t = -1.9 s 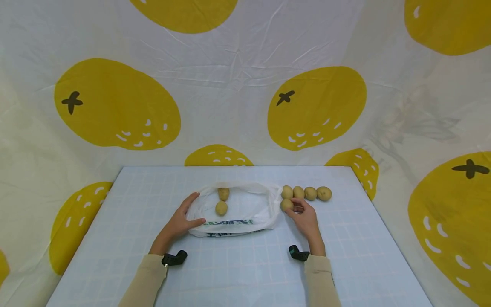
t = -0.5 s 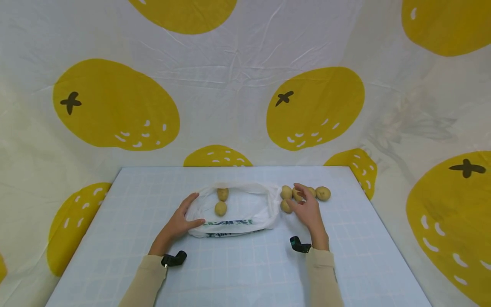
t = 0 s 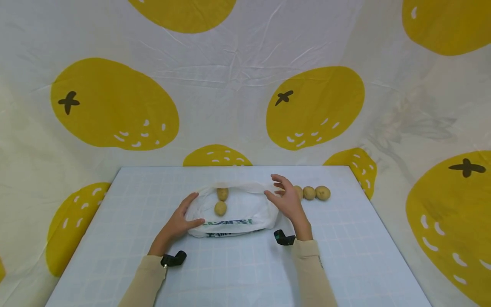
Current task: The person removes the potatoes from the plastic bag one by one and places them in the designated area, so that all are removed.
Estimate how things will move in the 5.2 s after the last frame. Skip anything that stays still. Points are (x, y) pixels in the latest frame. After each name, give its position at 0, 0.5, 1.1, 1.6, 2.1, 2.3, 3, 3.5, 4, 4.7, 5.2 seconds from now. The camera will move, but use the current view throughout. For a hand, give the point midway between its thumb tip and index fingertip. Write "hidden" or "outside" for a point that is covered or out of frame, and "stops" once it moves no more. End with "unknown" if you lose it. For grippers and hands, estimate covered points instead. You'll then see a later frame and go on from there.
right hand: (267, 185) (244, 189) (228, 193) (225, 191) (222, 192) (221, 193) (220, 193) (222, 191) (217, 193) stops

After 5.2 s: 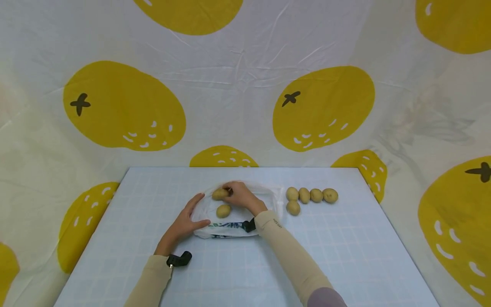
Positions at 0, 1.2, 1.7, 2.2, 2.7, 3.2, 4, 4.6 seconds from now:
long oval potato: (221, 194) (235, 196) (249, 197) (263, 199) (273, 199) (285, 197) (301, 198) (307, 203)
right hand: (221, 195) (236, 198) (251, 199) (266, 202) (276, 202) (289, 200) (305, 202) (311, 206)

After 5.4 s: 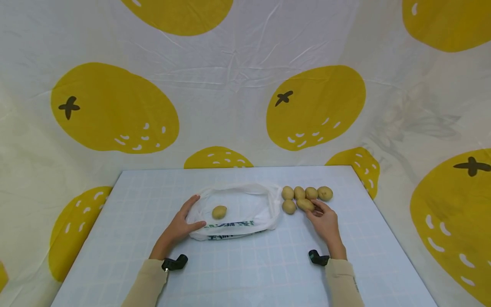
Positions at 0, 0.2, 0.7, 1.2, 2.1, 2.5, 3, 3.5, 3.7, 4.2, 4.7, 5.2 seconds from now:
right hand: (310, 208) (311, 208) (308, 209) (306, 211) (305, 211) (308, 206) (299, 198) (268, 195) (258, 196) (248, 192) (235, 196) (225, 203)

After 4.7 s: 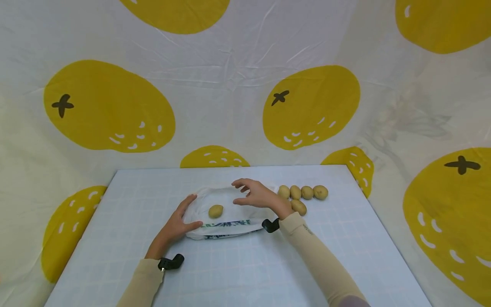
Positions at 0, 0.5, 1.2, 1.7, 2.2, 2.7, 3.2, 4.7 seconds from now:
small round potato: (216, 211) (216, 211) (216, 211) (215, 212) (215, 212) (216, 211) (218, 206) (230, 198)
right hand: (232, 195) (221, 202) (213, 206) (211, 211) (211, 214) (212, 213) (214, 208) (227, 200)

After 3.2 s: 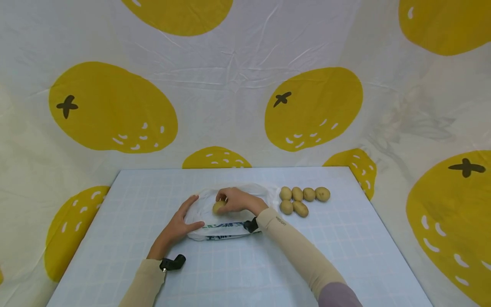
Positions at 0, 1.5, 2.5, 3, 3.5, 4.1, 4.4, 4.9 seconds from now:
small round potato: (219, 207) (231, 199) (253, 201) (265, 199) (277, 197) (293, 198) (298, 199) (307, 201)
right hand: (216, 209) (229, 201) (252, 203) (264, 201) (276, 199) (292, 198) (298, 199) (305, 199)

